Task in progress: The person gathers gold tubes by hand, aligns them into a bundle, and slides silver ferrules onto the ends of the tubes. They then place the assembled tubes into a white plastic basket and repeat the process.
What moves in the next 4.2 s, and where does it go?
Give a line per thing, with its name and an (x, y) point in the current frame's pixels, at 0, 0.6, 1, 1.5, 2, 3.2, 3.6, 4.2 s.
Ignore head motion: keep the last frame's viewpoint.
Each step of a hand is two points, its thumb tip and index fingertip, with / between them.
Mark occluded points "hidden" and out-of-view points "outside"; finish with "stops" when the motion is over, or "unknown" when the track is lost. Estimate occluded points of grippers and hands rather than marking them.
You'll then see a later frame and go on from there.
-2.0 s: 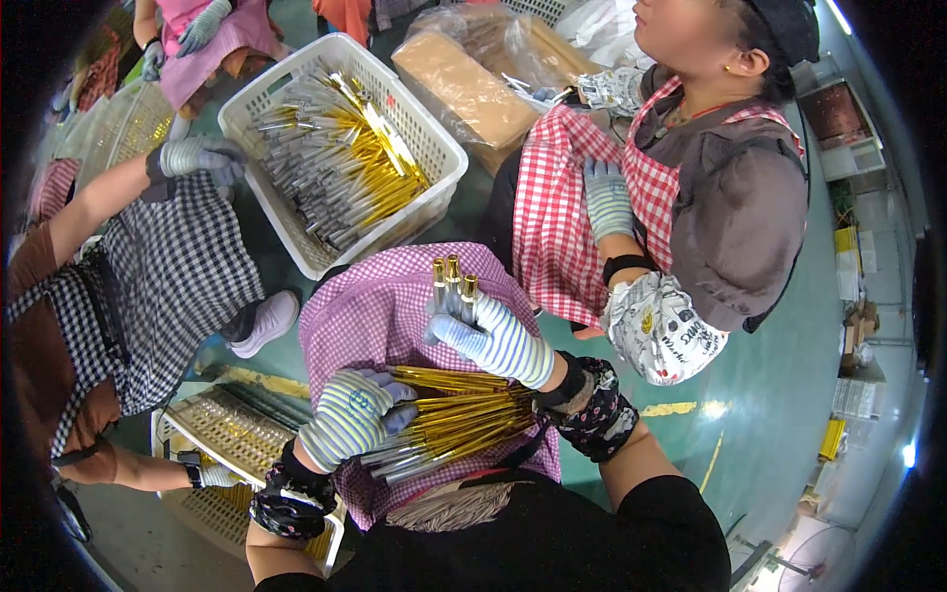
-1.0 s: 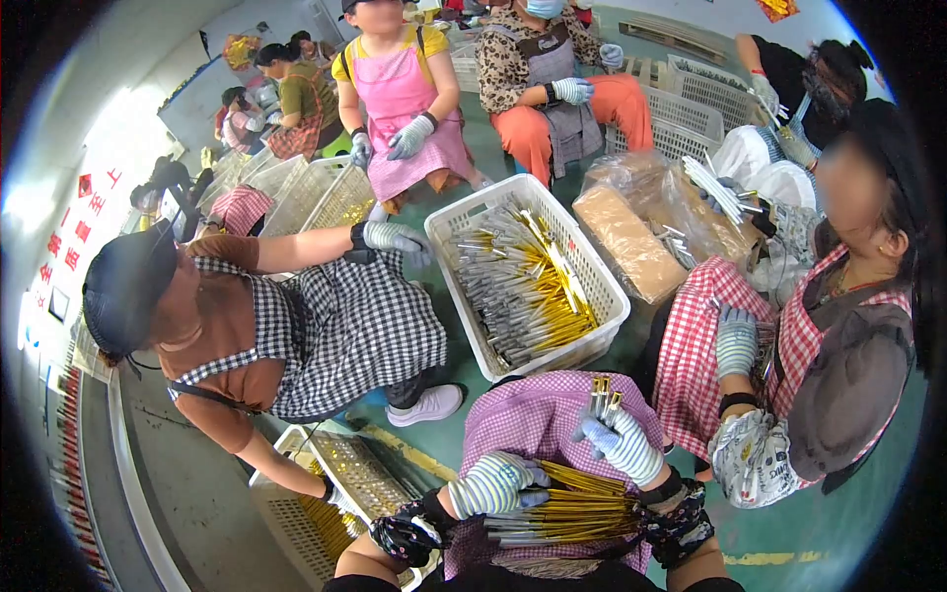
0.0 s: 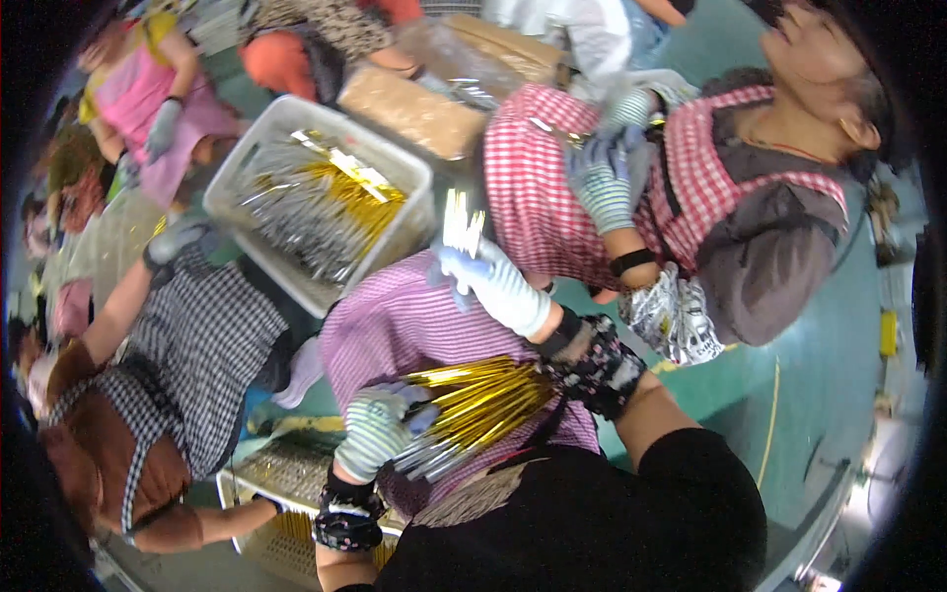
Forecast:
bunch of silver ferrules with gold tips: (462, 237) (566, 141) (576, 145) (586, 138) (577, 127) (551, 151) stops
left hand: (436, 409)/(424, 398) (442, 410)/(431, 397) (442, 411)/(432, 396) (438, 411)/(430, 397) (438, 409)/(431, 396) (392, 394)/(378, 369) (394, 395)/(383, 364) (392, 390)/(389, 376)
right hand: (443, 251)/(437, 260) (575, 127)/(567, 133) (591, 140)/(577, 135) (592, 135)/(580, 132) (627, 134)/(603, 122) (453, 358)/(451, 335) (449, 361)/(461, 334) (450, 355)/(452, 332)

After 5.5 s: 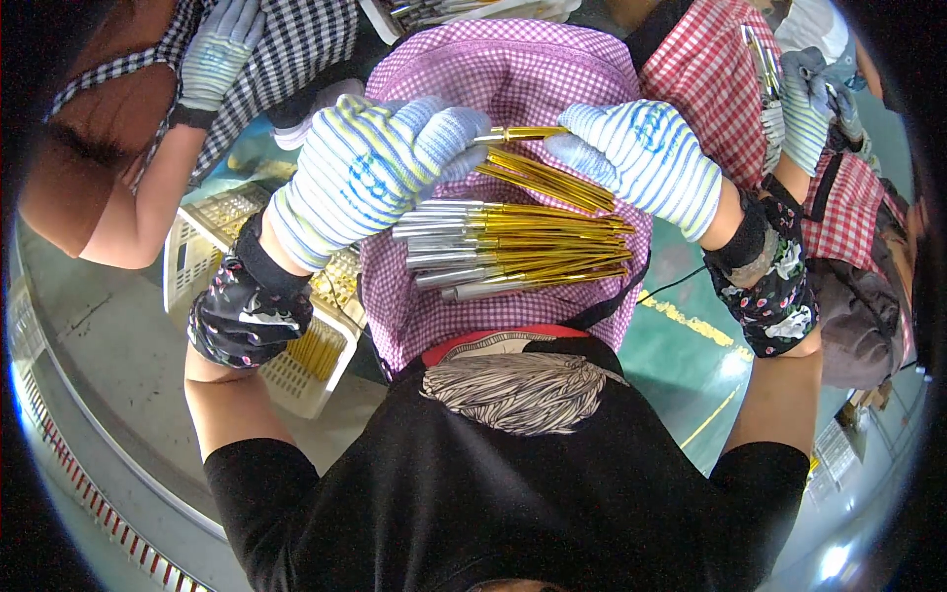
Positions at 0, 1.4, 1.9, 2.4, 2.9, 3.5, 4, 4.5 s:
gold tube with silver ferrule: (506, 133) (508, 149) (518, 157) (515, 140) (516, 132) (512, 125) (529, 140) (521, 148)
left hand: (459, 155)/(462, 125) (460, 175)/(467, 155) (477, 184)/(475, 177) (472, 171)/(482, 143) (459, 136)/(486, 107) (483, 152)/(500, 103) (500, 142)/(486, 191) (477, 179)/(494, 187)
right hand: (556, 152)/(565, 128) (564, 157)/(579, 132) (567, 152)/(575, 134) (567, 150)/(574, 130) (554, 168)/(535, 133) (532, 150)/(539, 129) (553, 153)/(555, 126) (560, 148)/(557, 126)

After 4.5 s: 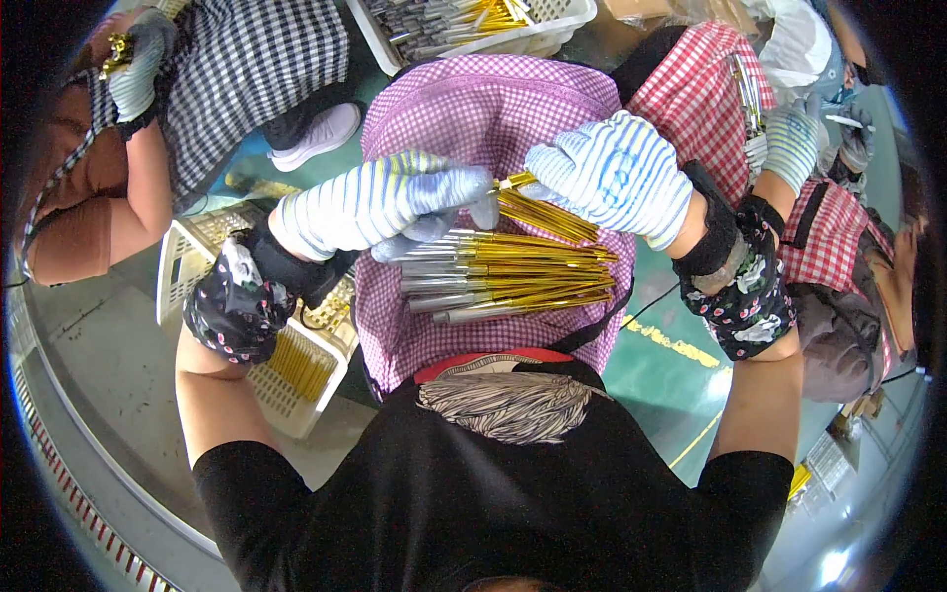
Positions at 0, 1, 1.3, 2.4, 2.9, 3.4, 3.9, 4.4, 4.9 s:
gold tube with silver ferrule: (507, 182) (466, 143) (474, 140) (499, 162) (500, 167) (500, 134) (491, 132) (494, 144) (486, 137)
left hand: (465, 214)/(480, 221) (448, 165)/(441, 143) (477, 165)/(469, 134) (438, 198)/(462, 194) (455, 180)/(461, 197) (447, 174)/(467, 139) (430, 151)/(457, 121) (450, 170)/(450, 134) (450, 166)/(448, 136)
right hand: (545, 182)/(543, 159) (495, 155)/(501, 138) (512, 166)/(518, 145) (532, 169)/(546, 141) (534, 156)/(539, 132) (532, 152)/(538, 121) (530, 160)/(526, 124) (539, 170)/(533, 130) (534, 162)/(525, 123)

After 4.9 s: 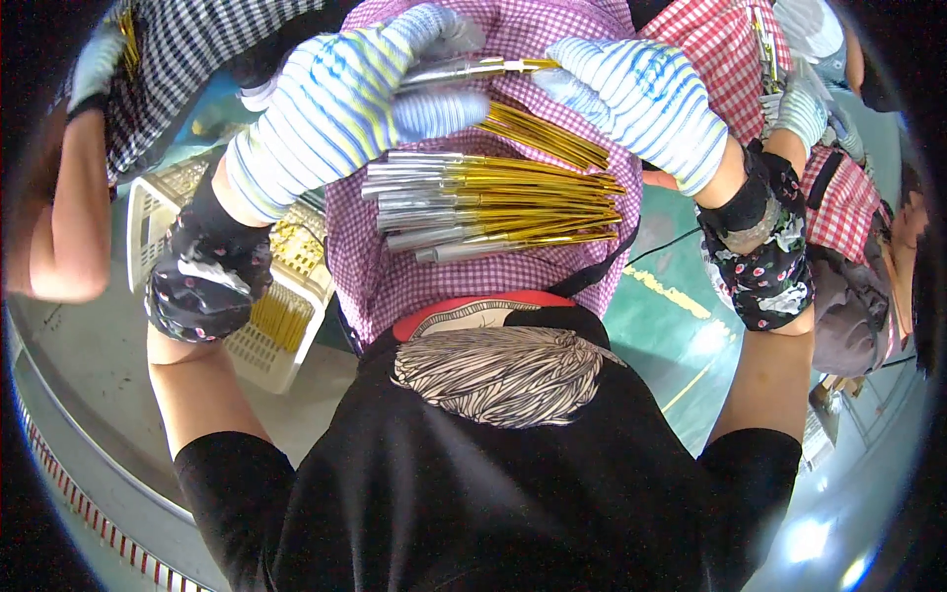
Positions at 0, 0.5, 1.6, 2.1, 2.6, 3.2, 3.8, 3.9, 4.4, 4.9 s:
gold tube with silver ferrule: (503, 65) (501, 68) (504, 71) (509, 70) (519, 57) (517, 77) (498, 104) (498, 93) (512, 86) (517, 83)
left hand: (462, 92)/(461, 60) (442, 87)/(451, 54) (454, 95)/(468, 54) (453, 90)/(456, 50) (455, 78)/(476, 30) (455, 94)/(455, 76) (414, 134)/(460, 90) (447, 113)/(463, 66) (427, 94)/(443, 40) (415, 106)/(439, 61)
right hand: (554, 97)/(546, 55) (558, 97)/(549, 63) (563, 98)/(558, 65) (564, 98)/(568, 70) (574, 93)/(576, 59) (576, 102)/(573, 69) (539, 119)/(564, 97) (550, 114)/(558, 87) (571, 108)/(574, 75) (570, 105)/(573, 77)

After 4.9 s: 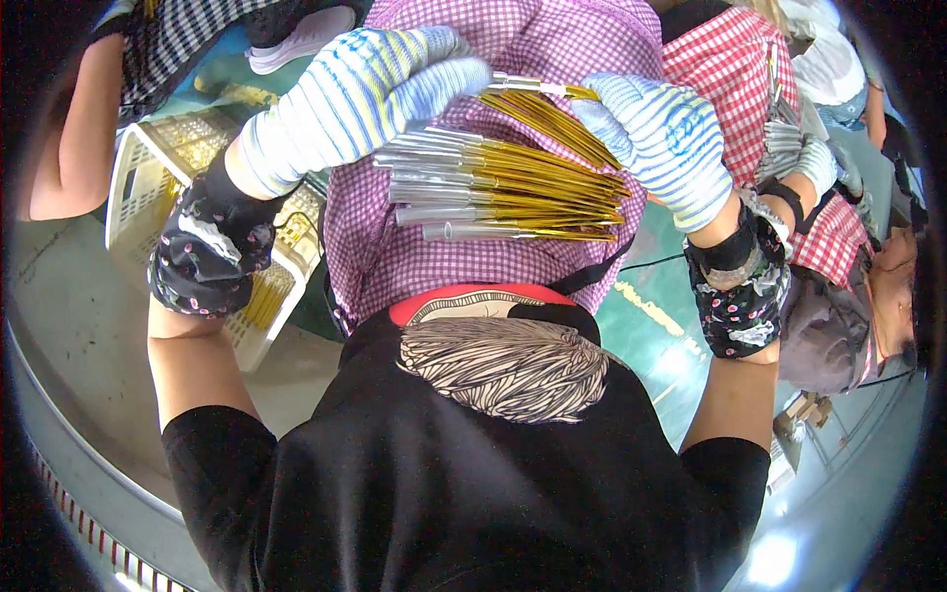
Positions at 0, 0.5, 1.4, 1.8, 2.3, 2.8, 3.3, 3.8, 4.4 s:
gold tube with silver ferrule: (539, 86) (533, 81) outside hidden hidden hidden hidden hidden hidden
small bunch of gold tubes: hidden hidden hidden hidden hidden hidden hidden (548, 59) (598, 55)
left hand: (435, 94)/(467, 53) (453, 90)/(459, 55) (252, 44)/(269, 26) (98, 494)/(89, 501) (292, 539)/(302, 549) (307, 532)/(309, 531) unknown
right hand: (585, 114)/(592, 86) (582, 112)/(586, 87) (538, 96)/(532, 64) (490, 27)/(476, 5) outside outside (528, 14)/outside (578, 85)/(575, 63) (627, 98)/(622, 67)

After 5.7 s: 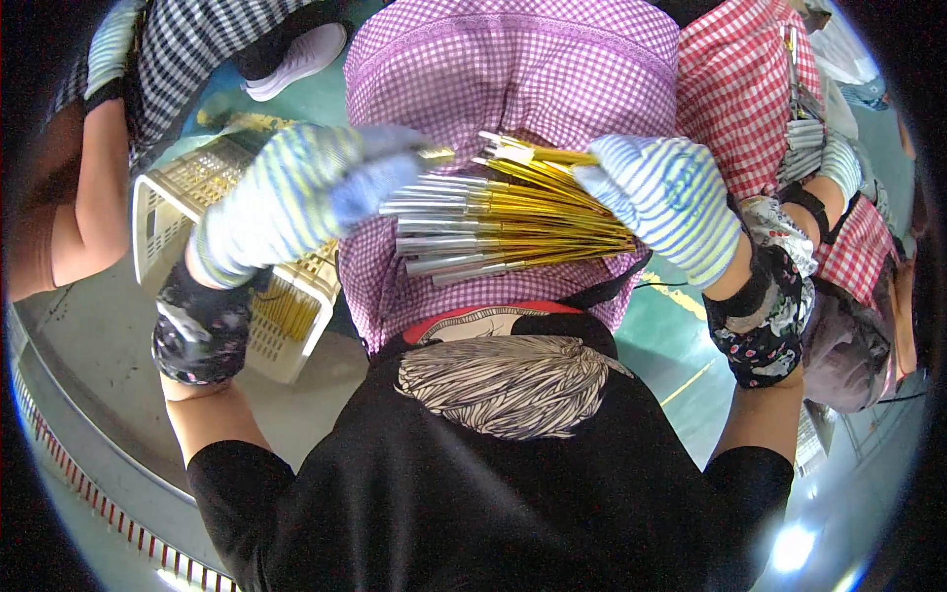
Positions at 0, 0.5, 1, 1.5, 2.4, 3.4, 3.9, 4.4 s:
bunch of gold tubes with silver ferrules: hidden (500, 199) (522, 198) (509, 200) (501, 202) (489, 210) (499, 206) (487, 214)
left hand: (409, 186)/(423, 140) (455, 205)/(459, 172) (473, 205)/(505, 145) (455, 226)/(477, 174) (419, 229)/(422, 180) (442, 251)/(461, 203) (457, 246)/(451, 200) (428, 234)/(422, 190)
right hand: (572, 177)/(589, 152) (550, 222)/(548, 192) (548, 219)/(551, 185) (544, 216)/(567, 194) (556, 213)/(578, 192) (515, 241)/(528, 217) (536, 226)/(553, 199) (530, 233)/(542, 209)

